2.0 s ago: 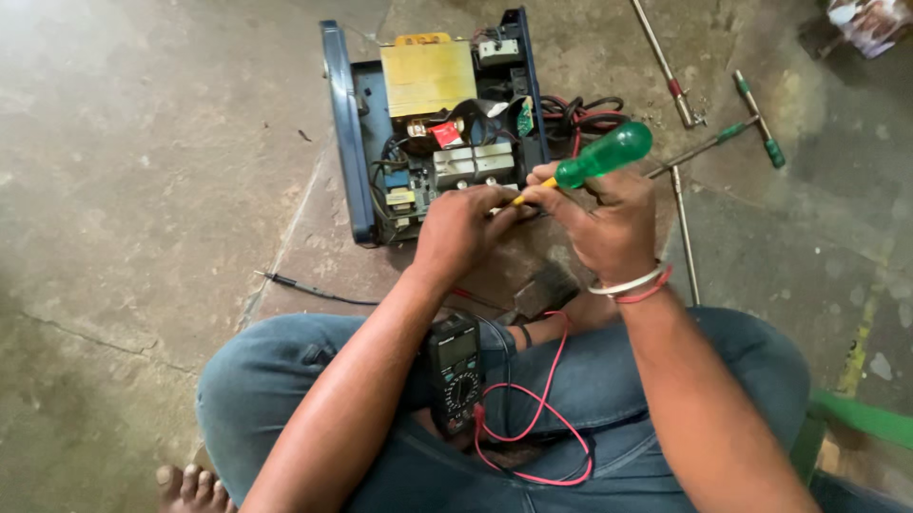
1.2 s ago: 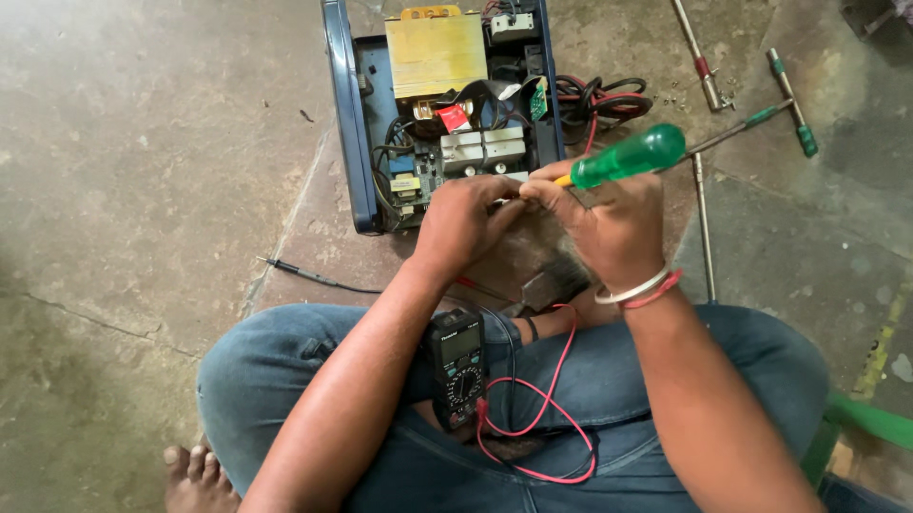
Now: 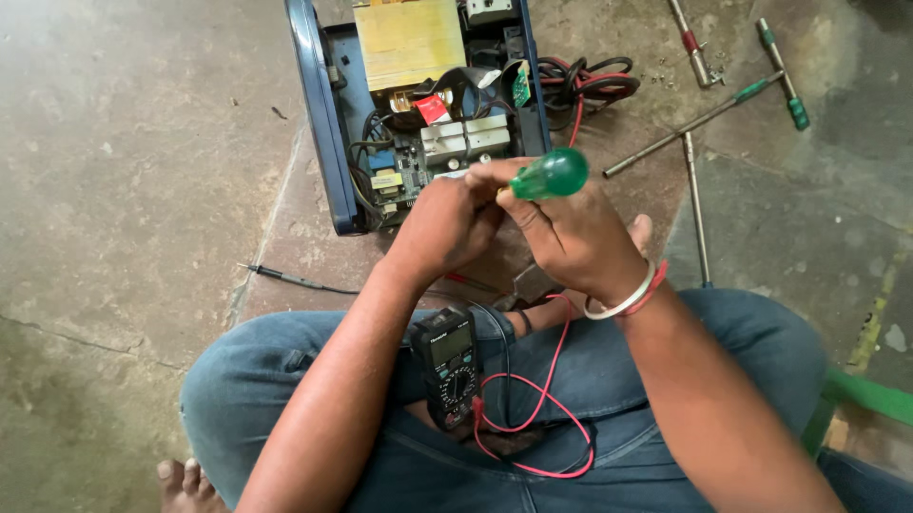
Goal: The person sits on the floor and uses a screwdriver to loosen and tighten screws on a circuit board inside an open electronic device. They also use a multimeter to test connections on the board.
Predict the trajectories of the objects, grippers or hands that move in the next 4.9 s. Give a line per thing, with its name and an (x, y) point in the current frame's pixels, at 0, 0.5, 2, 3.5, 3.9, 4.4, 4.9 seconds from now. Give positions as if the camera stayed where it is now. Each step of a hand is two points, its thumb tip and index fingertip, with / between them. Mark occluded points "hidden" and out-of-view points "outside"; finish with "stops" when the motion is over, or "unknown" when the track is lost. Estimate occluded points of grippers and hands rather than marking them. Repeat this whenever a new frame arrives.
green-handled screwdriver with yellow shaft: (534, 180) (549, 160) (521, 140) (722, 214) (585, 188) (578, 216) (618, 217)
left hand: (499, 209)/(503, 197) (509, 196)/(504, 183) (509, 199)/(525, 170) (478, 186)/(481, 153) (332, 119)/(324, 110) (375, 153)/(346, 115) (380, 152)/(350, 111)
right hand: (499, 197)/(482, 173) (504, 181)/(508, 166) (569, 100)/(542, 149) (743, 149)/(728, 170) (559, 219)/(587, 216) (570, 239)/(581, 219) (497, 222)/(481, 156)

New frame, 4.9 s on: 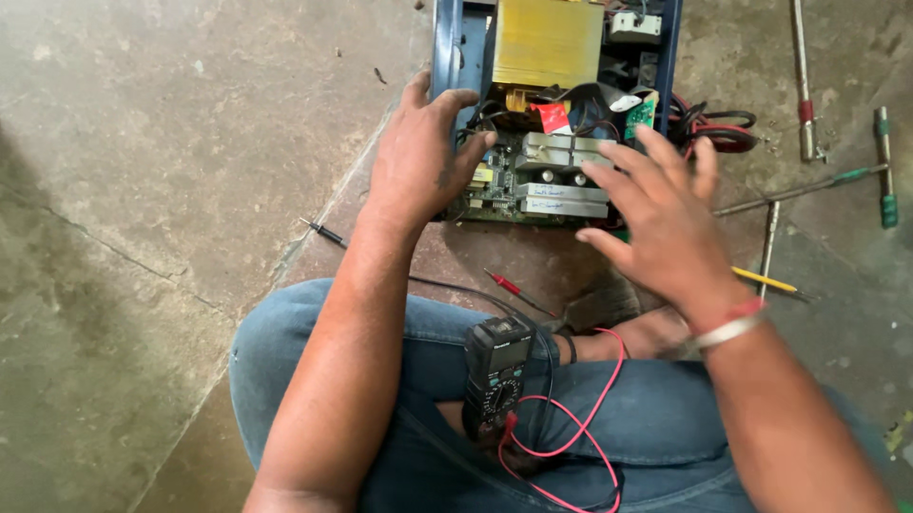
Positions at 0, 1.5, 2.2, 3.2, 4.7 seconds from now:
green-handled screwdriver with yellow shaft: (736, 271) (736, 271) (736, 271) (736, 271) (690, 254)
left hand: (489, 140)/(469, 90) (347, 129)/(329, 95) (386, 166)/(370, 157) (411, 132)/(407, 135) (511, 264)/(602, 236)
right hand: (588, 242)/(595, 172) (580, 219)/(584, 134) (759, 141)/(779, 93) (736, 134)/(731, 131) (641, 240)/(652, 220)

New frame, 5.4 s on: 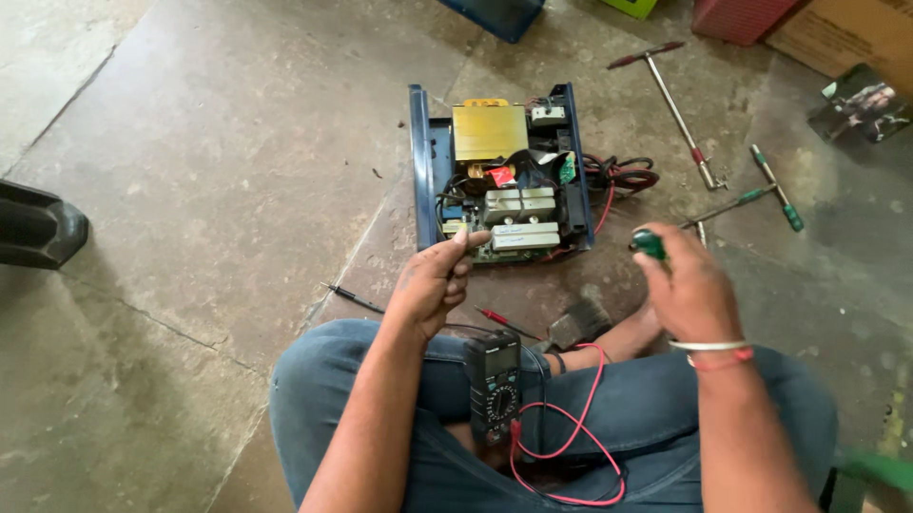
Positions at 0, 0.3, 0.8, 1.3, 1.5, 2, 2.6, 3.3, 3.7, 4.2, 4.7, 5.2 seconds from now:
green-handled screwdriver with yellow shaft: (649, 245) (715, 248) (721, 248) (787, 224) (766, 243) (720, 249) (713, 249) (667, 256) (673, 256) (683, 254) (694, 258) (693, 258)
left hand: (462, 238)/(486, 239) (471, 248)/(491, 249) (486, 256)/(493, 258) (489, 248)/(497, 246) (492, 249)/(501, 246) (496, 248)/(507, 247) (495, 246)/(504, 246) (490, 257)/(496, 260) (484, 269)/(492, 266) (501, 292)/(497, 297) (495, 304)/(495, 299) (498, 299)/(495, 291)
right hand: (644, 258)/(652, 230) (717, 247)/(736, 224) (771, 241)/(785, 221) outside/(889, 253) (868, 267)/(842, 250) (804, 259)/(779, 248) (793, 262)/(770, 252) (691, 270)/(753, 246) (693, 268)/(754, 243) (689, 258)/(749, 234) (690, 258)/(746, 228) (686, 254)/(740, 229)

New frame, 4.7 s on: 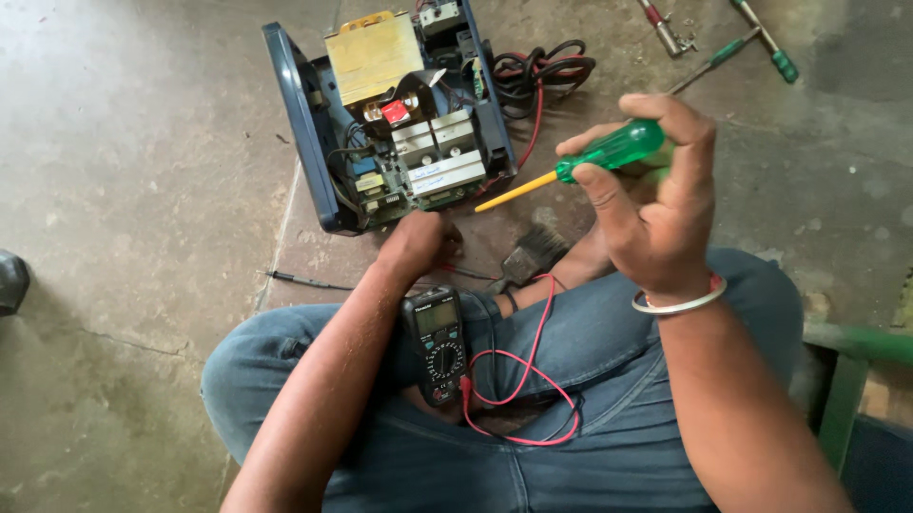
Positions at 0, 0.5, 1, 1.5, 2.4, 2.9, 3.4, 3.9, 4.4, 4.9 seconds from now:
green-handled screwdriver with yellow shaft: (571, 170) (571, 168) (577, 169) (579, 168) (590, 169) (595, 169) (580, 174) (574, 170) (559, 175) (544, 175)
left hand: (456, 250)/(457, 244) (453, 245)/(449, 236) (449, 219)/(447, 209) (463, 241)/(460, 235) (435, 211)/(433, 211) (434, 216)/(428, 216) (438, 212)/(433, 214) (442, 215)/(432, 217) (431, 216)/(430, 203) (439, 218)/(436, 212)
right hand: (578, 167)/(634, 110) (577, 162)/(631, 112) (579, 164)/(635, 114) (580, 163)/(634, 112) (588, 166)/(644, 112) (588, 167)/(645, 113) (575, 176)/(624, 120) (574, 170)/(622, 117) (567, 170)/(617, 120) (553, 175)/(601, 125)

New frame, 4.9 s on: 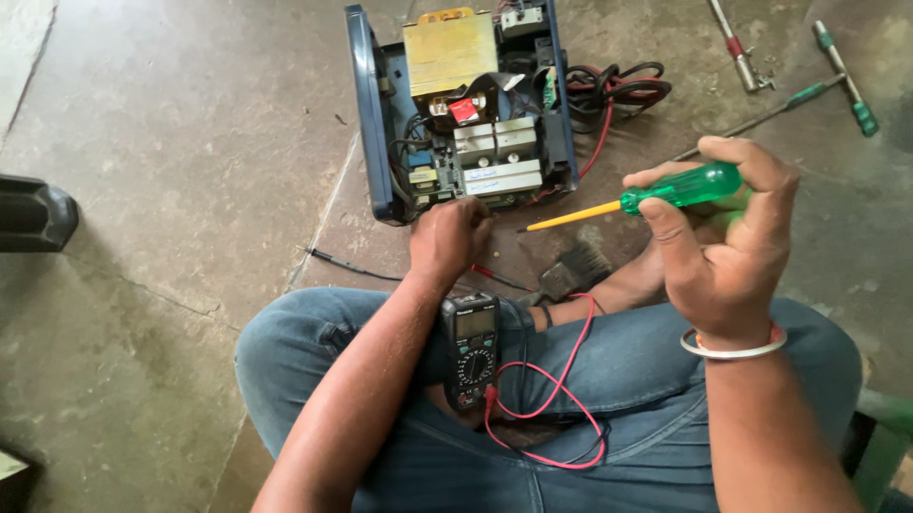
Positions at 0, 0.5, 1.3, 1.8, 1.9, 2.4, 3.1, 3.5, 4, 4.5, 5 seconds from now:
green-handled screwdriver with yellow shaft: (633, 201) (648, 208) (651, 214) (630, 214) (628, 214) (635, 208) (634, 208) (634, 209) (636, 208) (576, 183) (572, 189)
right hand: (643, 203)/(710, 159) (652, 211)/(719, 165) (649, 221)/(713, 164) (637, 219)/(703, 177) (636, 219)/(701, 177) (640, 212)/(711, 161) (640, 211)/(706, 168) (641, 214)/(708, 171) (649, 209)/(721, 161) (578, 188)/(631, 135) (575, 202)/(630, 148)

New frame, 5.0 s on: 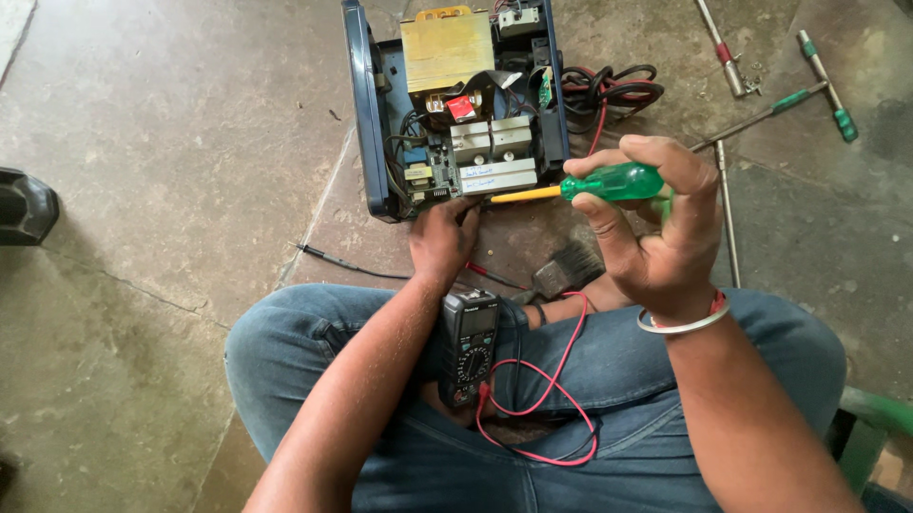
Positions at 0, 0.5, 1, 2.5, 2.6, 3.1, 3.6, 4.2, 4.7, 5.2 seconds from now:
green-handled screwdriver with yellow shaft: (575, 190) (571, 195) (567, 202) (477, 189) (478, 187) (506, 174) (504, 169) (497, 169) (521, 166) (504, 205)
left hand: (477, 210)/(477, 199) (478, 209)/(478, 199) (479, 209)/(476, 198) (483, 208)/(482, 195) (483, 208)/(482, 196) (482, 209)/(483, 200) (480, 210)/(476, 200) (478, 208)/(479, 200) (473, 231)/(470, 200) (467, 230)/(476, 199)
right hand: (578, 202)/(634, 150) (573, 209)/(628, 159) (567, 220)/(619, 170) (476, 205)/(448, 146) (473, 206)/(452, 146) (484, 190)/(481, 130) (496, 185)/(486, 123) (490, 191)/(477, 132) (498, 168)/(501, 112) (505, 209)/(495, 158)

